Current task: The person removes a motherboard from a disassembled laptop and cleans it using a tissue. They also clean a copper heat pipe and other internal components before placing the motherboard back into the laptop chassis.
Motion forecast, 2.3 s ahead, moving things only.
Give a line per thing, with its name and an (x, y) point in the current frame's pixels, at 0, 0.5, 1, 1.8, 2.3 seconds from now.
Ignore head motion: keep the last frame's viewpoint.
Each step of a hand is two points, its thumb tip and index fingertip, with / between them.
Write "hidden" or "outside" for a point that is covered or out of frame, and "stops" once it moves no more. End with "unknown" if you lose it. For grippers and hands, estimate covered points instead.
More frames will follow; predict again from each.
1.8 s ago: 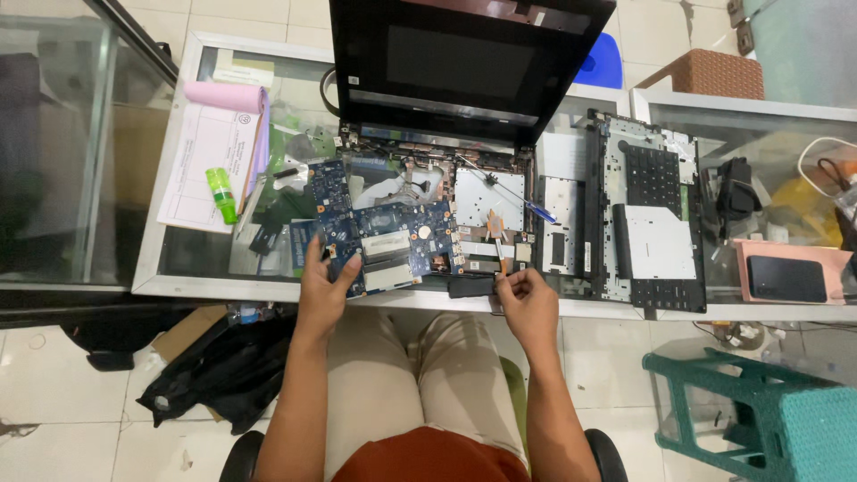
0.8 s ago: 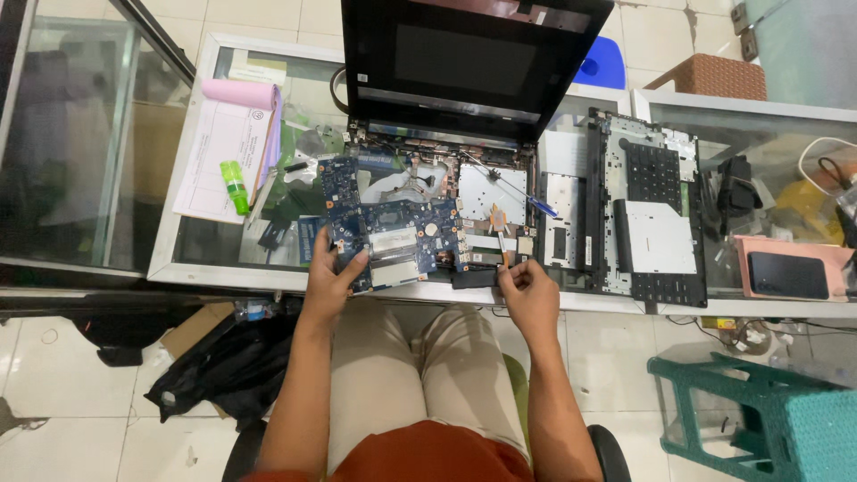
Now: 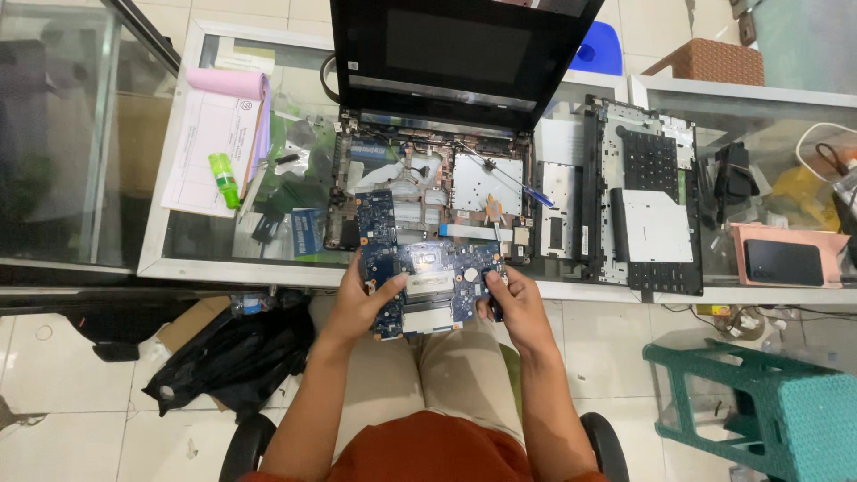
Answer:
blue laptop motherboard: (426, 274) (386, 238) (357, 223) (363, 231) (365, 228)
left hand: (407, 281)/(384, 249) (363, 241)/(352, 230) (330, 219)/(323, 208) (338, 225)/(330, 219) (331, 220)/(328, 212)
right hand: (490, 271)/(482, 284) (515, 266)/(508, 259) (523, 268)/(519, 265) (518, 280)/(517, 272) (515, 281)/(517, 272)

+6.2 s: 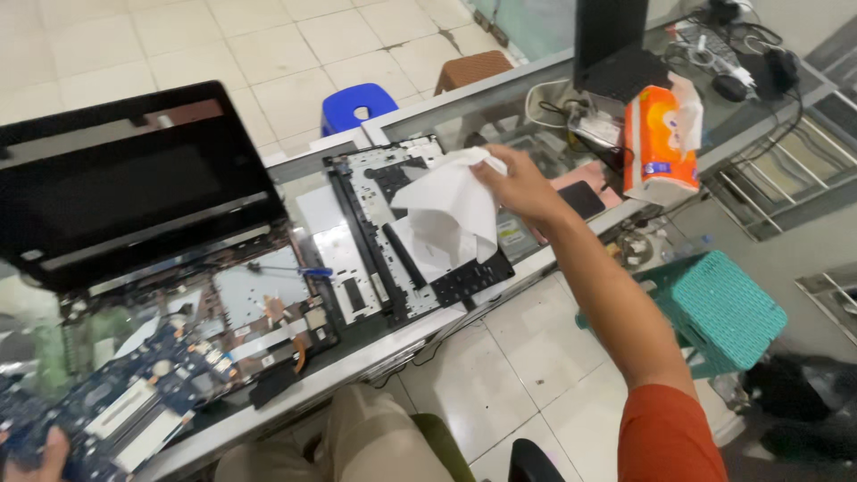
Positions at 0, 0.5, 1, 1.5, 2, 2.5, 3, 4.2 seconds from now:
blue laptop motherboard: (114, 395) (109, 410) (114, 410) (165, 396) (160, 399) (127, 420) (169, 385) (192, 378)
white tissue sheet: (453, 208) (344, 269) (323, 258) (305, 265) (321, 250) (258, 295) (209, 306) (181, 337)
left hand: (54, 436)/(26, 423) (50, 439)/(40, 435) (52, 430)/(54, 424) (144, 416)/(137, 414) (139, 421)/(131, 414) (85, 425)/(107, 432) (101, 409)/(114, 456) (197, 392)/(203, 407)
right hand: (472, 162)/(461, 163) (345, 251)/(346, 225) (376, 266)/(372, 266) (366, 313)/(371, 280) (350, 266)/(355, 260) (251, 364)/(233, 359) (289, 337)/(293, 327) (177, 378)/(162, 366)

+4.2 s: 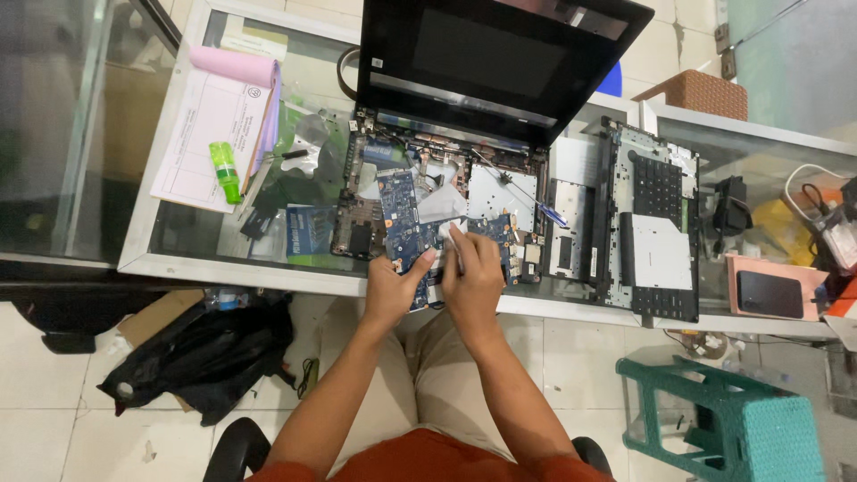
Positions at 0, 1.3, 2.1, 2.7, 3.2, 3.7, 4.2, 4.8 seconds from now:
small crumpled tissue wad: (447, 233) (442, 249) (459, 233) (475, 235) (458, 240) (461, 236) (443, 246) (442, 249)
right hand: (450, 243)/(449, 227) (456, 249)/(446, 243) (462, 245)/(457, 229) (482, 242)/(479, 222) (463, 251)/(460, 236) (467, 241)/(460, 236) (459, 254)/(446, 247) (454, 256)/(442, 248)

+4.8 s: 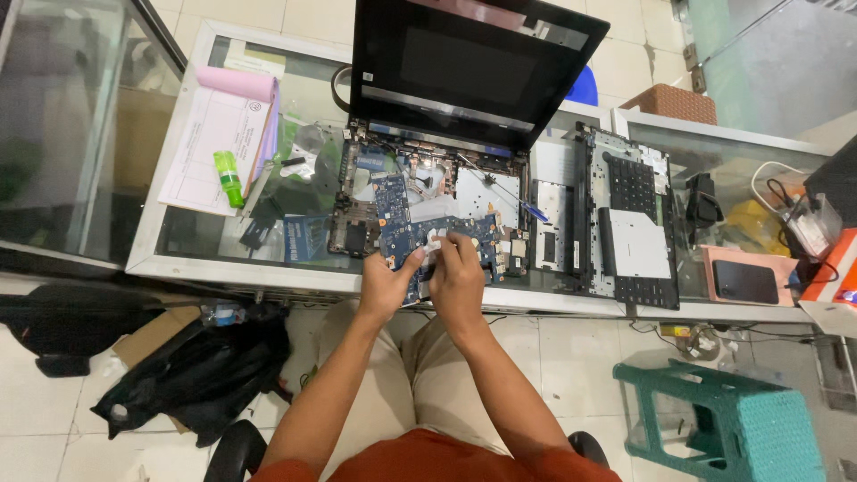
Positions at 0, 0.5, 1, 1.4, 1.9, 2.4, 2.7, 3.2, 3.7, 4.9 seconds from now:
small crumpled tissue wad: (434, 241) (431, 230) (430, 234) (437, 229) (446, 229) (485, 239) (441, 241) (431, 238) (431, 245) (430, 247)
right hand: (445, 248)/(434, 240) (442, 240)/(432, 232) (446, 240)/(431, 231) (455, 238)/(437, 231) (460, 238)/(445, 232) (481, 241)/(483, 225) (444, 241)/(440, 236) (447, 240)/(429, 236) (445, 249)/(426, 246) (434, 247)/(434, 246)

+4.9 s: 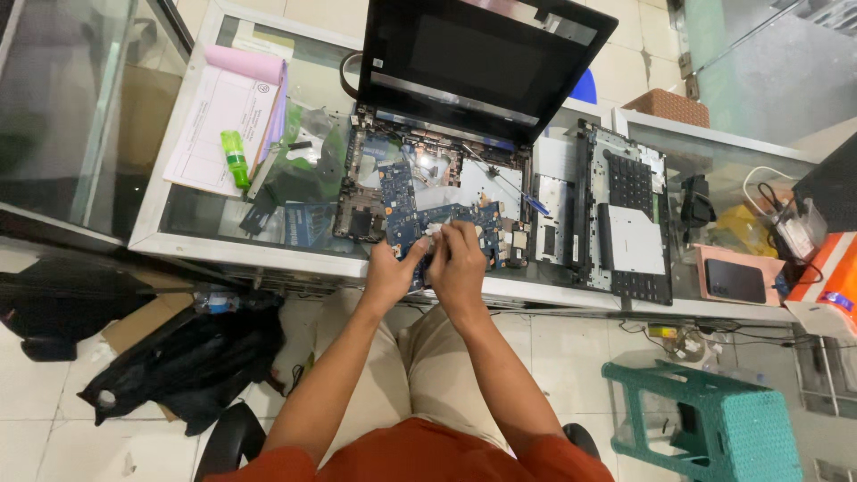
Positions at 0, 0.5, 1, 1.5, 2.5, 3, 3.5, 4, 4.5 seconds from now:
blue laptop motherboard: (428, 224) (429, 223) (426, 221) (432, 225) (450, 235) (468, 264) (474, 272) (470, 277) (453, 284)
white tissue sheet: (437, 198) (437, 196) (433, 194) (431, 193) (440, 193) (453, 211) (462, 216) (461, 224) (443, 236)
small crumpled tissue wad: (435, 232) (436, 234) (436, 232) (463, 222) (497, 256) (494, 278) (511, 280) (502, 285) (548, 292)
left hand: (424, 232)/(421, 248) (428, 233)/(422, 247) (425, 230)/(416, 249) (420, 233)/(414, 245) (435, 256)/(430, 257) (472, 286)/(460, 284) (479, 296)/(460, 295) (479, 296)/(463, 298) (437, 328)/(439, 338)
right hand: (440, 232)/(440, 231) (442, 233)/(440, 232) (442, 231)/(441, 230) (471, 222)/(468, 221) (501, 260)/(504, 249) (496, 271)/(498, 267) (508, 273)/(509, 270) (503, 278)/(504, 273) (539, 306)/(551, 285)

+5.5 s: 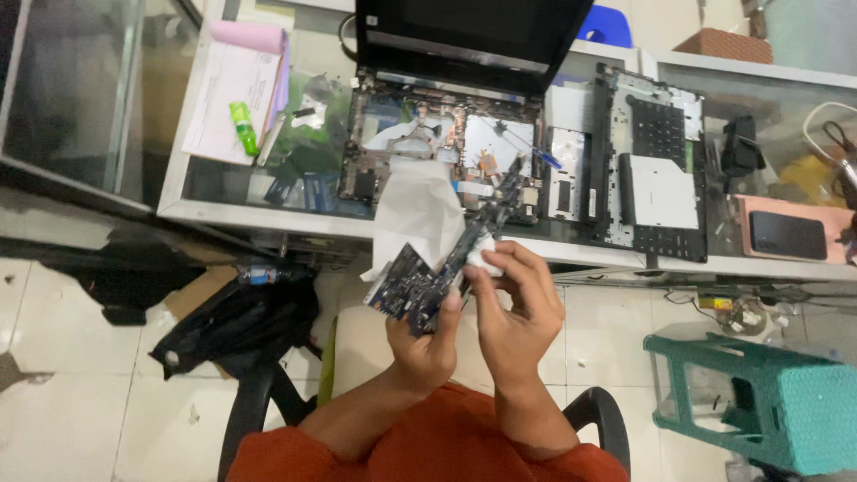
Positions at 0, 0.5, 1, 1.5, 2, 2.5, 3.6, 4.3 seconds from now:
blue laptop motherboard: (449, 265) (442, 266) (449, 255) (452, 245) (453, 250) (449, 261) (389, 156) (375, 157)
white tissue sheet: (415, 212) (414, 211) (427, 207) (430, 197) (434, 203) (451, 210) (374, 108) (334, 117)
small crumpled tissue wad: (485, 257) (475, 253) (480, 249) (472, 251) (511, 232) (633, 248) (522, 220) (495, 235)
left hand: (457, 295)/(451, 278) (454, 279)/(455, 286) (458, 282)/(456, 280) (460, 277)/(456, 271) (445, 293)/(445, 292) (417, 289)/(375, 317) (375, 164)/(373, 185) (331, 158)/(333, 182)
right hand: (468, 266)/(487, 254) (466, 258)/(480, 256) (471, 254)/(482, 254) (465, 256)/(472, 258) (506, 238)/(520, 238) (636, 258)/(645, 258) (515, 228)/(518, 214) (503, 237)/(507, 218)

